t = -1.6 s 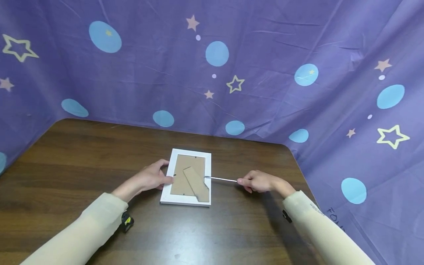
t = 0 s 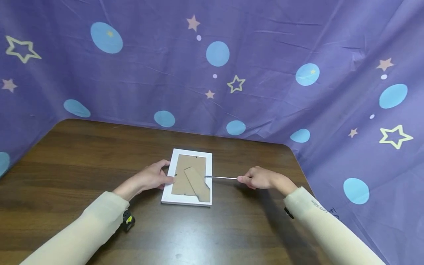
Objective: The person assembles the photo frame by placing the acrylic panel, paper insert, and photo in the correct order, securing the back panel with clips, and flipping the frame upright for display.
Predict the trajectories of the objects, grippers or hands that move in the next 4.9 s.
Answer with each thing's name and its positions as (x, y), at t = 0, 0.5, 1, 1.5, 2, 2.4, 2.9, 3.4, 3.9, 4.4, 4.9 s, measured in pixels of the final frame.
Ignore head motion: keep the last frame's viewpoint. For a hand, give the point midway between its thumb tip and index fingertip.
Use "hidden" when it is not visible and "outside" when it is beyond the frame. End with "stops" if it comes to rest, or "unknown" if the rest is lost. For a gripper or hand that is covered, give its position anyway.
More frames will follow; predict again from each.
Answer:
screwdriver with black and yellow handle: (237, 178) (236, 176) (235, 172) (234, 172) (235, 176) (235, 175) (233, 173) (235, 176) (242, 168) (251, 166) (260, 167)
right hand: (241, 184) (236, 179) (236, 173) (235, 175) (234, 179) (237, 179) (236, 175) (238, 179) (241, 173) (249, 172) (256, 172)

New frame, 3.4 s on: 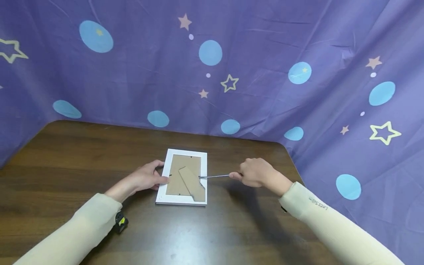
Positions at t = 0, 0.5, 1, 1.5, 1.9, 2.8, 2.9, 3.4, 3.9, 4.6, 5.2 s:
screwdriver with black and yellow handle: (230, 175) (237, 167) (246, 165) (255, 165) (255, 168) (256, 169) (256, 169) (256, 169) (256, 169) (259, 172) (259, 172)
right hand: (233, 178) (236, 172) (244, 171) (251, 171) (253, 171) (252, 173) (252, 173) (252, 174) (253, 171) (236, 156) (213, 157)

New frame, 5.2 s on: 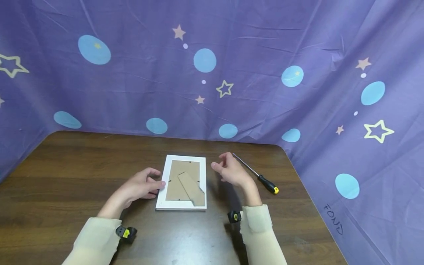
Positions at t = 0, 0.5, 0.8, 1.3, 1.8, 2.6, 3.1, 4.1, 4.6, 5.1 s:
white photo frame: (183, 182) (183, 182) (183, 182) (183, 181) (184, 179) (184, 172) (184, 169) (180, 166) (178, 164) (182, 162)
left hand: (157, 179) (158, 185) (158, 187) (159, 188) (162, 185) (165, 176) (166, 169) (166, 164) (168, 164) (176, 167)
right hand: (211, 162) (204, 172) (197, 178) (195, 182) (196, 181) (194, 179) (193, 178) (195, 163) (204, 151) (205, 150)

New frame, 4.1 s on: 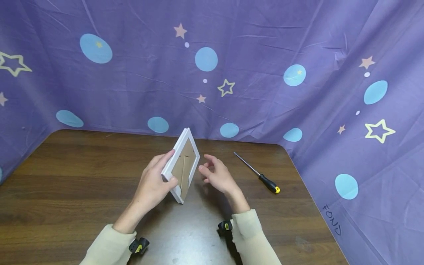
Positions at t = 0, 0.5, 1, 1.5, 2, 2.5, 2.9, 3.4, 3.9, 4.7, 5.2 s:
white photo frame: (182, 166) (180, 164) (184, 162) (191, 162) (196, 164) (197, 167) (197, 169) (195, 174) (195, 177) (194, 179) (193, 181)
left hand: (169, 163) (171, 164) (178, 167) (185, 179) (190, 187) (193, 192) (195, 195) (196, 198) (186, 189) (175, 191) (176, 196)
right hand: (197, 162) (206, 150) (206, 150) (207, 149) (206, 150) (205, 151) (205, 154) (207, 159) (208, 161) (207, 167) (205, 169)

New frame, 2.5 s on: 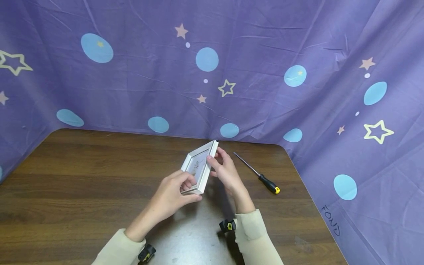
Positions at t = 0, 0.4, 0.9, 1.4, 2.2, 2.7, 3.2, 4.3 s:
white photo frame: (198, 167) (198, 169) (196, 174) (196, 177) (194, 179) (193, 180) (194, 181) (191, 179)
left hand: (194, 192) (196, 195) (197, 198) (187, 188) (176, 191) (177, 195) (176, 196) (173, 192)
right hand: (206, 151) (206, 154) (208, 159) (208, 161) (207, 166) (205, 169) (208, 170) (206, 173)

